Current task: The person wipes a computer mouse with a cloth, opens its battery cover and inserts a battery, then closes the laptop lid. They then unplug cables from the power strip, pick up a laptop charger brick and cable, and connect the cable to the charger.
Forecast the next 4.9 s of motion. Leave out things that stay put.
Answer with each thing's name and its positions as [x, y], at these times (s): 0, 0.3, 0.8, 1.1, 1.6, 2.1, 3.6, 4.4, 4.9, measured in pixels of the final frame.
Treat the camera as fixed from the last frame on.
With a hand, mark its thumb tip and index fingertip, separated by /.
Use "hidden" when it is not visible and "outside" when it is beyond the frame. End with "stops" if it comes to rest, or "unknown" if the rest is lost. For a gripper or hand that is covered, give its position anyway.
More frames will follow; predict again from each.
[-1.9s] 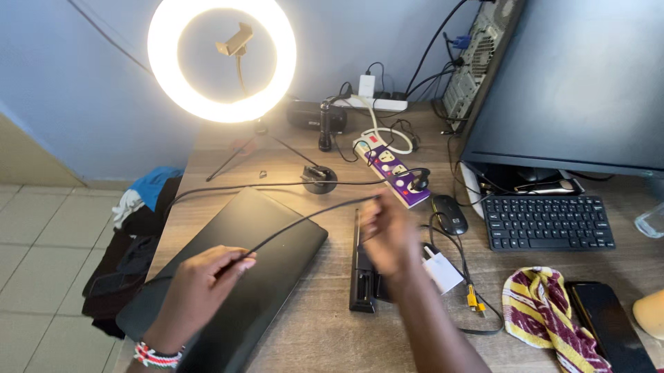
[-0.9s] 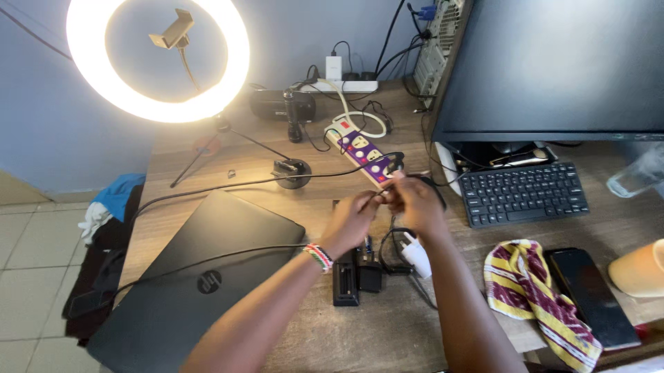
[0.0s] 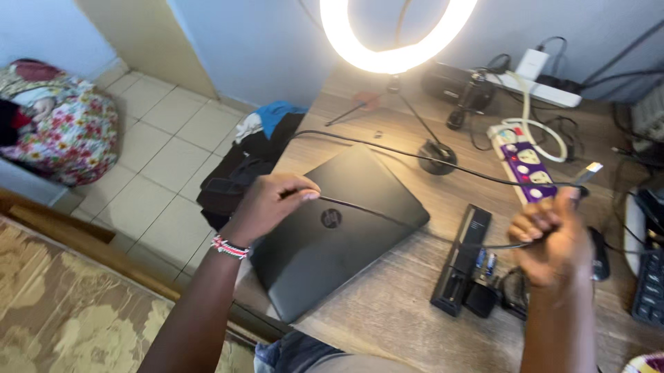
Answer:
black laptop charger brick with cable: [405, 223] [343, 172] [341, 153] [304, 83] [410, 185] [323, 175] [283, 164] [300, 166] [331, 190]
left hand: [320, 194]/[319, 192] [334, 185]/[319, 175] [203, 188]/[210, 183] [195, 139]/[196, 131] [350, 126]/[363, 113] [268, 205]/[276, 192] [462, 193]/[475, 182] [298, 184]/[305, 151] [336, 212]/[331, 173]
right hand: [577, 187]/[556, 221] [364, 191]/[350, 182] [491, 123]/[486, 130] [427, 134]/[425, 161] [319, 168]/[320, 185] [375, 150]/[348, 163] [354, 178]/[350, 157] [395, 155]/[375, 166] [474, 149]/[454, 159]

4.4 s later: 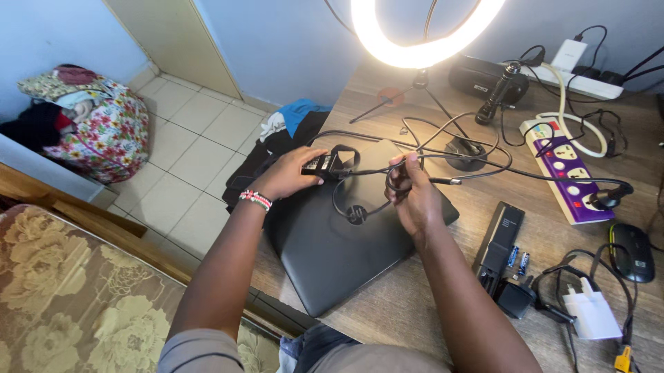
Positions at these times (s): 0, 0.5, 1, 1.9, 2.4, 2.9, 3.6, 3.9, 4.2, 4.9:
black laptop charger brick with cable: [322, 165] [353, 187] [375, 221] [390, 248] [382, 242] stops
black power cord with plug: [610, 197] [610, 197] [610, 197] [610, 197] [610, 197] [610, 197] [610, 197] [610, 197] [633, 206] [623, 203]
left hand: [320, 182]/[326, 150] [359, 208]/[354, 170] [380, 238]/[376, 204] [390, 269]/[390, 226] [361, 270]/[357, 215] [347, 265]/[338, 221] [469, 330]/[476, 312] [568, 288]/[569, 253] [589, 242]/[577, 196] [570, 217]/[568, 215]
right hand: [417, 153]/[396, 164] [498, 144]/[477, 155] [500, 180]/[487, 162] [429, 202]/[423, 193] [405, 194]/[412, 158] [413, 208]/[426, 166] [584, 216]/[585, 216] [633, 212]/[649, 198] [622, 201]/[636, 184] [609, 205]/[620, 194]

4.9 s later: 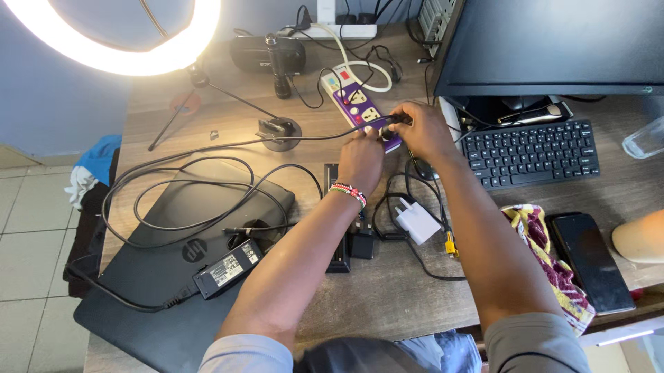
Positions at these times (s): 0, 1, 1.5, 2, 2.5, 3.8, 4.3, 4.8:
black laptop charger brick with cable: [227, 269] [227, 269] [227, 269] [227, 269] [235, 254] [223, 244] [183, 235] [228, 252]
black power cord with plug: [392, 125] [386, 113] [349, 109] [311, 128] [304, 160] stops
left hand: [375, 150]/[375, 149] [381, 158]/[378, 152] [365, 287]/[365, 252] [192, 320]/[178, 289] [243, 277]/[232, 237] [241, 259]/[231, 217] [205, 238]/[207, 209] [243, 270]/[241, 215]
right hand: [392, 129]/[395, 117] [378, 120]/[383, 107] [341, 119]/[350, 103] [307, 137]/[303, 128] [304, 167]/[290, 155] [252, 236]/[257, 241] [308, 221]/[309, 213] [277, 220]/[275, 223]

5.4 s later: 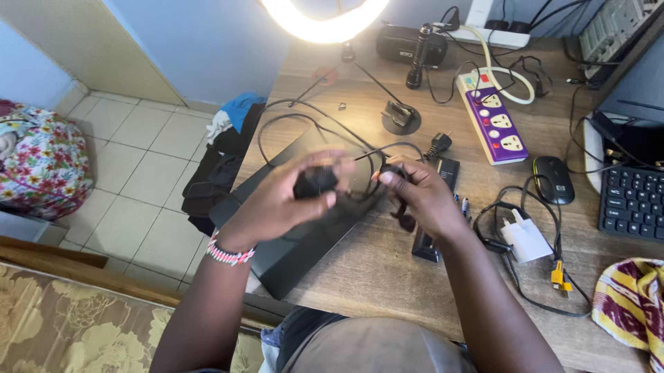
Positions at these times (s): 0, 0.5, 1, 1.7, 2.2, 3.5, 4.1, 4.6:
black laptop charger brick with cable: [314, 183] [357, 186] [340, 180] [351, 169] [216, 120] [313, 191] [288, 193] [332, 209]
left hand: [336, 203]/[344, 153] [376, 195]/[382, 186] [362, 174]/[364, 160] [380, 184]/[367, 170] [233, 108]/[234, 106] [339, 211]/[339, 190] [311, 212]/[324, 191] [351, 234]/[357, 205]
right hand: [383, 176]/[376, 179] [393, 165]/[387, 175] [409, 169]/[410, 161] [331, 220]/[331, 192] [375, 213]/[367, 213] [353, 188]/[358, 183] [421, 151]/[417, 157] [372, 182]/[366, 174]

